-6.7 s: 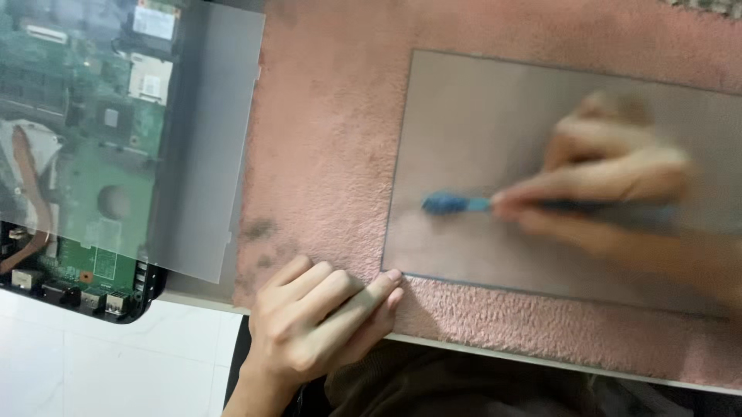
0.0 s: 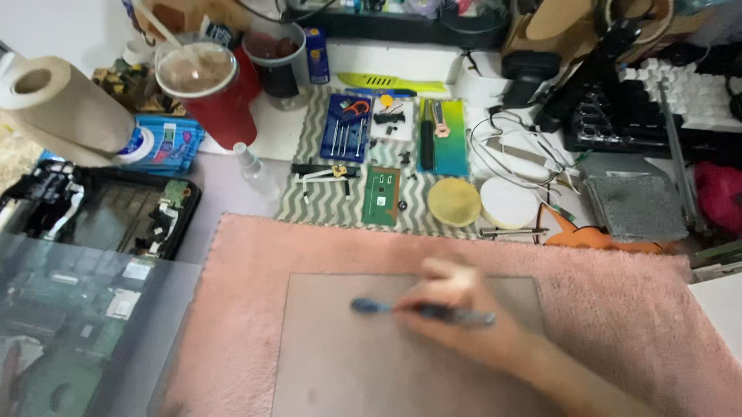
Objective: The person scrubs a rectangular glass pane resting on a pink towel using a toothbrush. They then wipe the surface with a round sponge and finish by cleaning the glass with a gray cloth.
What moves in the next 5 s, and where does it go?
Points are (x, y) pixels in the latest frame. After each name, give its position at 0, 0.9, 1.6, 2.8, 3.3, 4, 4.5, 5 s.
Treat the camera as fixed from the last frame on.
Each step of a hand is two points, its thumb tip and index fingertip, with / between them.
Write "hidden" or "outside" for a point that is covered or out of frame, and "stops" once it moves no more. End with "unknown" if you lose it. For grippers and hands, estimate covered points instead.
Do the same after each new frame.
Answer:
blue toothbrush: (424, 310) (451, 305) (452, 335) (462, 395) (491, 391) (501, 402) (508, 342) (479, 340)
left hand: outside/(128, 401) (277, 347)/(286, 354) (274, 350)/(280, 347) (275, 355)/(284, 348) (275, 339)/(278, 338) (272, 351)/(279, 348) stops
right hand: (399, 315)/(398, 310) (428, 306)/(424, 304) (428, 339)/(427, 336) (430, 405)/(423, 398) (454, 392)/(447, 385) (468, 412)/(455, 408) (478, 357)/(466, 344) (455, 352)/(441, 354)

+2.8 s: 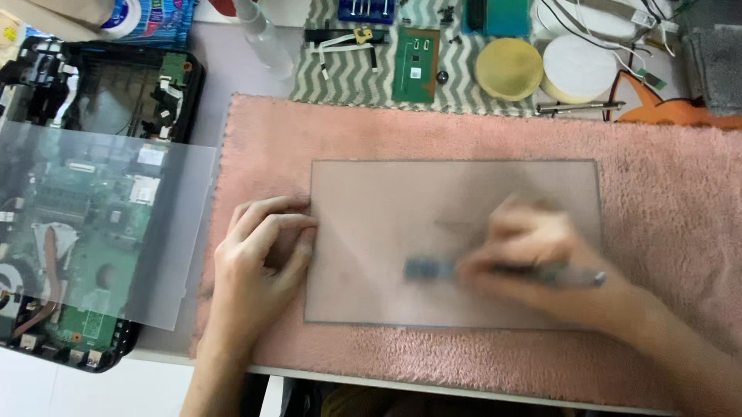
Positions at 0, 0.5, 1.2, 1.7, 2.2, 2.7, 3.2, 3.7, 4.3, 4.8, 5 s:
blue toothbrush: (506, 271) (538, 267) (547, 279) (562, 221) (531, 215) (513, 199) (577, 198) (556, 227) (574, 288) (630, 291) (651, 313)
right hand: (469, 280)/(461, 274) (495, 269)/(488, 262) (509, 289)/(494, 285) (523, 237)/(511, 224) (500, 229)/(483, 232) (483, 210)/(478, 206) (540, 209)/(532, 194) (524, 236)/(513, 224) (538, 291)/(523, 284) (583, 289)/(570, 280) (605, 321)/(588, 316)

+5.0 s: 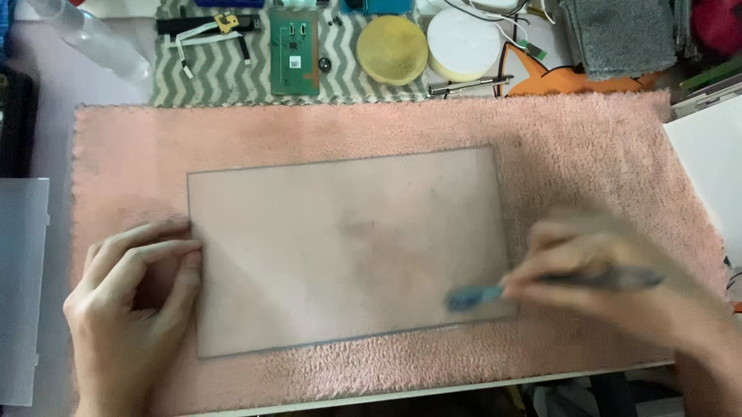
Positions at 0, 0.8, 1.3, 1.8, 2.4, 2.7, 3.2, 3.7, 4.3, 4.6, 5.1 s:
blue toothbrush: (554, 283) (522, 262) (493, 205) (512, 142) (543, 163) (545, 167) (565, 183) (588, 220) (561, 254) (559, 275) (647, 275)
left hand: (188, 254)/(192, 248) (189, 255)/(192, 246) (186, 253)/(193, 246) (186, 252)/(195, 245) (188, 239)/(192, 241) (191, 238)/(196, 241) (187, 238)/(192, 241) (185, 238)/(188, 239) (185, 240)/(193, 242) (183, 245)/(188, 245) (174, 247)/(177, 244)
right hand: (516, 297)/(502, 294) (491, 281)/(475, 280) (467, 223)/(449, 223) (481, 158)/(472, 145) (512, 171)/(509, 159) (509, 179)/(501, 167) (527, 193)/(519, 185) (545, 226)/(532, 212) (526, 260)/(512, 250) (528, 284)/(509, 279) (577, 284)/(587, 296)

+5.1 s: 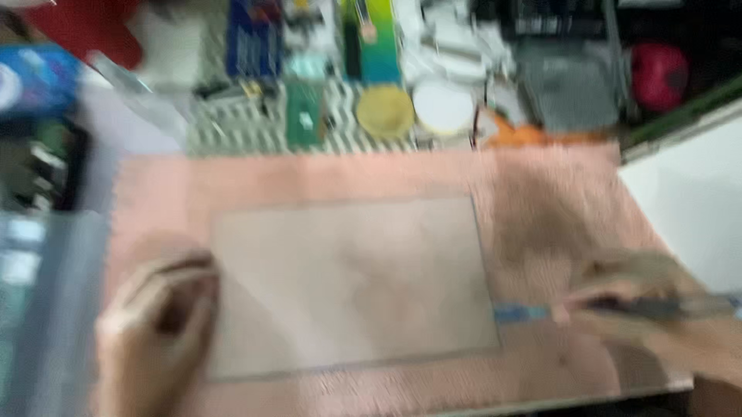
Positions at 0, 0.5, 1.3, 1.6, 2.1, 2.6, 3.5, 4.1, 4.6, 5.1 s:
blue toothbrush: (614, 308) (584, 329) (546, 338) (423, 365) (338, 355) (321, 295) (364, 222) (337, 345) (368, 315) (376, 218)
left hand: (206, 284)/(209, 283) (212, 323)/(217, 293) (239, 353)/(241, 322) (223, 352)/(227, 326) (227, 415)/(223, 399) (246, 391)/(249, 370) (244, 392)/(250, 373) (239, 398)/(239, 377) (237, 398)/(242, 379) (241, 399)/(246, 378)
right hand: (556, 319)/(569, 331) (529, 318)/(526, 320) (494, 333)/(495, 320) (380, 369)/(377, 356) (301, 369)/(295, 360) (296, 306)/(279, 298) (339, 231)/(324, 218) (313, 352)/(290, 344) (337, 327)/(324, 320) (344, 228)/(336, 216)

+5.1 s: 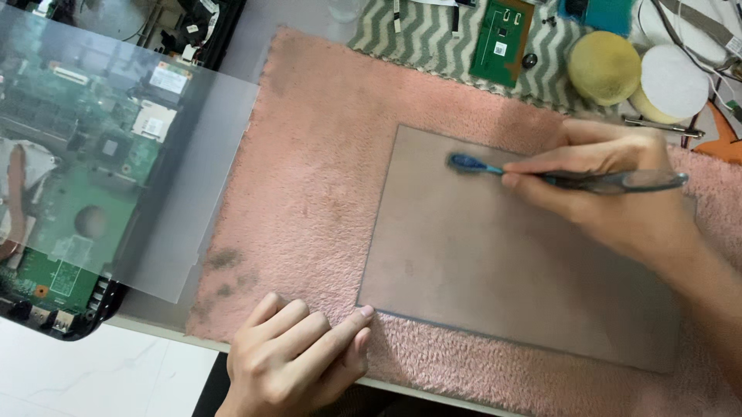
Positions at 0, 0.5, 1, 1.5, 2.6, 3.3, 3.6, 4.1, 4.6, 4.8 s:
blue toothbrush: (566, 180) (584, 203) (557, 300) (583, 358) (633, 204) (620, 371) (648, 342) (662, 208) (669, 294) (657, 349)
left hand: (362, 330)/(369, 309) (365, 329)/(370, 309) (364, 326)/(367, 312) (441, 363)/(440, 348) (469, 346)/(474, 340) (473, 361)/(480, 342) (475, 357)/(479, 342) (473, 358)/(477, 341) (471, 353)/(474, 340) (468, 352)/(475, 338)
right hand: (512, 178)/(507, 161) (528, 197)/(526, 185) (505, 290)/(495, 280) (533, 342)/(513, 332) (571, 194)/(565, 176) (561, 353)/(549, 341) (588, 334)/(564, 318) (599, 203)/(594, 188) (606, 278)/(596, 266) (596, 336)/(585, 320)

